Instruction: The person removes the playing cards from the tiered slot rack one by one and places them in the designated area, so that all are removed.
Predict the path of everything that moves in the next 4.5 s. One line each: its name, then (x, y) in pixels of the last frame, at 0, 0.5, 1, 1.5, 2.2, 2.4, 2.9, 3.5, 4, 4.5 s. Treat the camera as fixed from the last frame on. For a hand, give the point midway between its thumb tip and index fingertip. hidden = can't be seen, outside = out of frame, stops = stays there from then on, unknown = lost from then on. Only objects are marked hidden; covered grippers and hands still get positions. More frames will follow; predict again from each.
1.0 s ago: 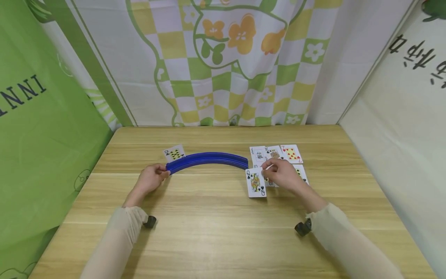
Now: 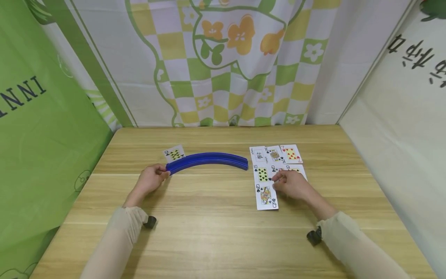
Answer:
right hand: (276, 183) (278, 186) (276, 181) (267, 176) (249, 171) (242, 169) (229, 165) (217, 158) (210, 156) (201, 154)

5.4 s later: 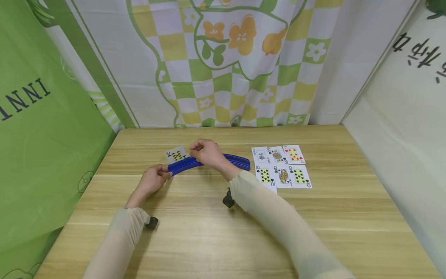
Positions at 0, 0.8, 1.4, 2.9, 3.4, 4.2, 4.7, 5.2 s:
nine of clubs playing card: (177, 156) (177, 156) (178, 156) (203, 156) (211, 157) (227, 159) (236, 161) (246, 164)
right hand: (193, 151) (187, 147) (187, 147) (212, 145) (219, 146) (235, 148) (245, 150) (255, 153)

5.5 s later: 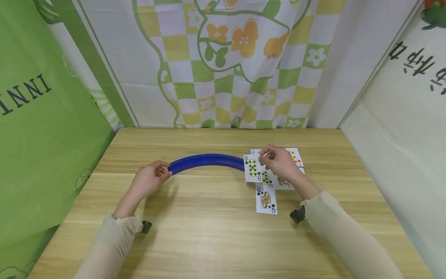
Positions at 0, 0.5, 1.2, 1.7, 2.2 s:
nine of clubs playing card: (253, 168) (264, 175) (280, 189) (284, 198) hidden
left hand: (175, 169) (178, 169) (182, 169) (187, 167) unknown
right hand: (262, 157) (273, 164) (288, 177) (291, 185) unknown

